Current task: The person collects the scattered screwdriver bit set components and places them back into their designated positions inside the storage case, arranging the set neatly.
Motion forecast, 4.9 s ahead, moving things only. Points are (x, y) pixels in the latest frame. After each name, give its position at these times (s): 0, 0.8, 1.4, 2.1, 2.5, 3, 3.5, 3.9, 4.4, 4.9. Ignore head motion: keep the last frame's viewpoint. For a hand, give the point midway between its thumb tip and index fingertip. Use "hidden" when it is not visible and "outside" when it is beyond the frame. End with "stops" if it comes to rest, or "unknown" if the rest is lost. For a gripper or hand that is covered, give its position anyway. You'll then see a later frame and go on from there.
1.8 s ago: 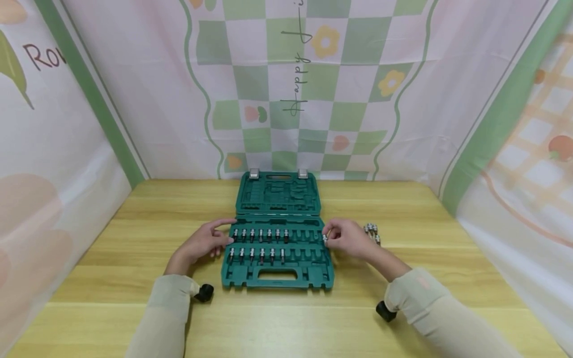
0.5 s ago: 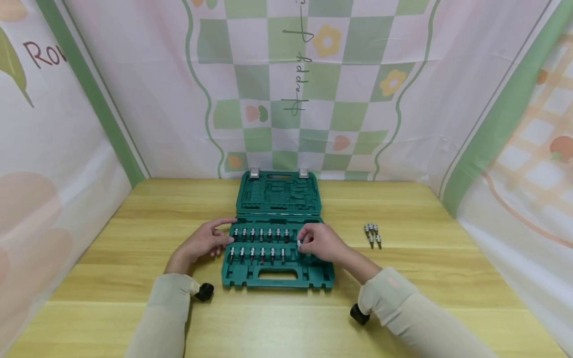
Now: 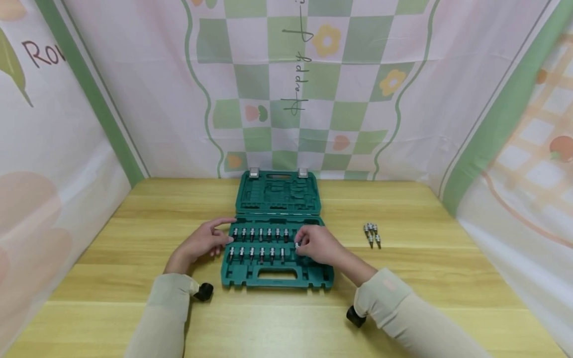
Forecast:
right hand: (308, 248) (303, 251) (303, 250) (303, 249) (304, 243) (318, 228) (337, 220) (348, 221) (360, 219) (370, 217)

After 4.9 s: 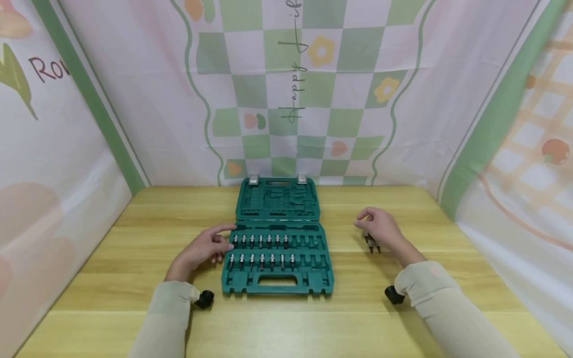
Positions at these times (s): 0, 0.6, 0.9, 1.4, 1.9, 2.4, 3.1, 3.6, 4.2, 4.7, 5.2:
silver socket bit with black tip: (374, 233) (374, 233) (374, 233) (373, 232) (375, 233) (376, 231) (355, 227) (343, 229) (331, 232) (324, 234) (316, 236)
right hand: (369, 221) (379, 224) (383, 226) (384, 231) (386, 233) (386, 230) (367, 224) (355, 226) (342, 229) (336, 230) (328, 232)

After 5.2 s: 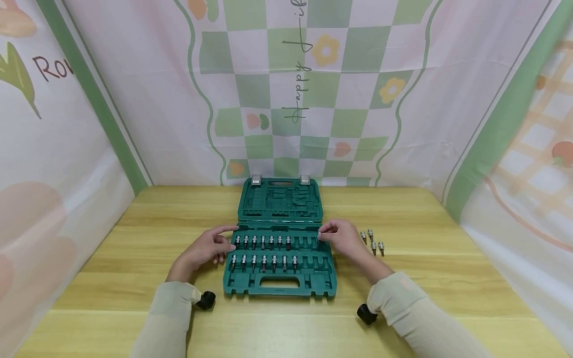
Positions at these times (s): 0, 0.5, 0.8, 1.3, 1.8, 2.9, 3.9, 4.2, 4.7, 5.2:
silver socket bit with black tip: (319, 238) (311, 239) (308, 239) (302, 240) (296, 242) stops
right hand: (331, 234) (323, 235) (320, 235) (313, 235) (308, 237) (307, 237) (307, 237) (309, 237) (328, 225) (348, 225)

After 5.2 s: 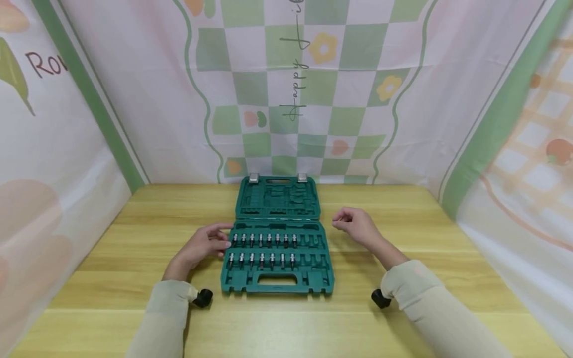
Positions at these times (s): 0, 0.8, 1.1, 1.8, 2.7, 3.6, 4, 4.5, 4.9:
silver socket bit with black tip: (368, 232) (368, 232) (368, 232) (368, 230) (370, 228) (355, 224) (346, 226) (339, 229) (331, 231)
right hand: (346, 223) (367, 221) (372, 223) (378, 228) (383, 225) (368, 220) (359, 223) (351, 226) (342, 227)

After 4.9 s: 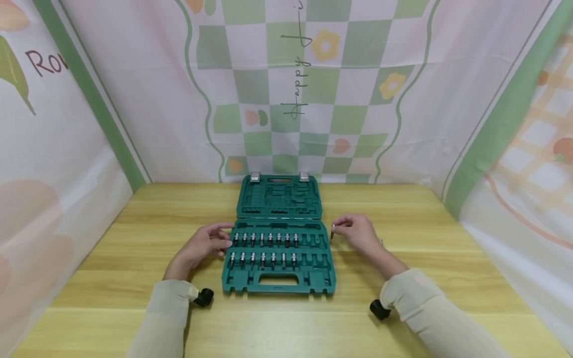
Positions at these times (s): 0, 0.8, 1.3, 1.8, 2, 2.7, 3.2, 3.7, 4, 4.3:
silver socket bit with black tip: (333, 231) (318, 235) (310, 236) (306, 237) stops
right hand: (344, 227) (329, 230) (321, 232) (317, 233) (317, 235) (316, 235) (316, 234) (322, 229) (331, 227) (339, 226)

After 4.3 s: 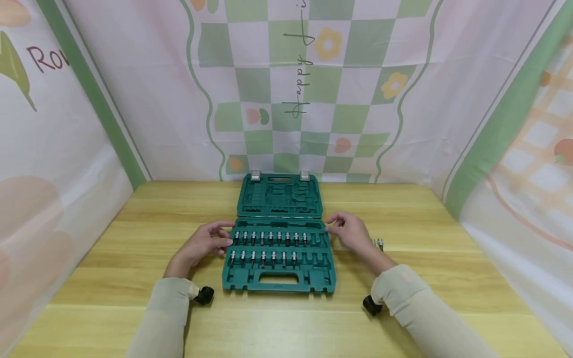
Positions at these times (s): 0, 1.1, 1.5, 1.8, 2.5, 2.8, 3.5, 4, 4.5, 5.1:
silver socket bit with black tip: (363, 233) (363, 233) (363, 233) (362, 232) (359, 229) (353, 229) (340, 234) (331, 239) (325, 244) (317, 247)
right hand: (339, 225) (369, 226) (371, 230) (371, 232) (368, 229) (362, 229) (351, 233) (342, 239) (336, 244) (327, 247)

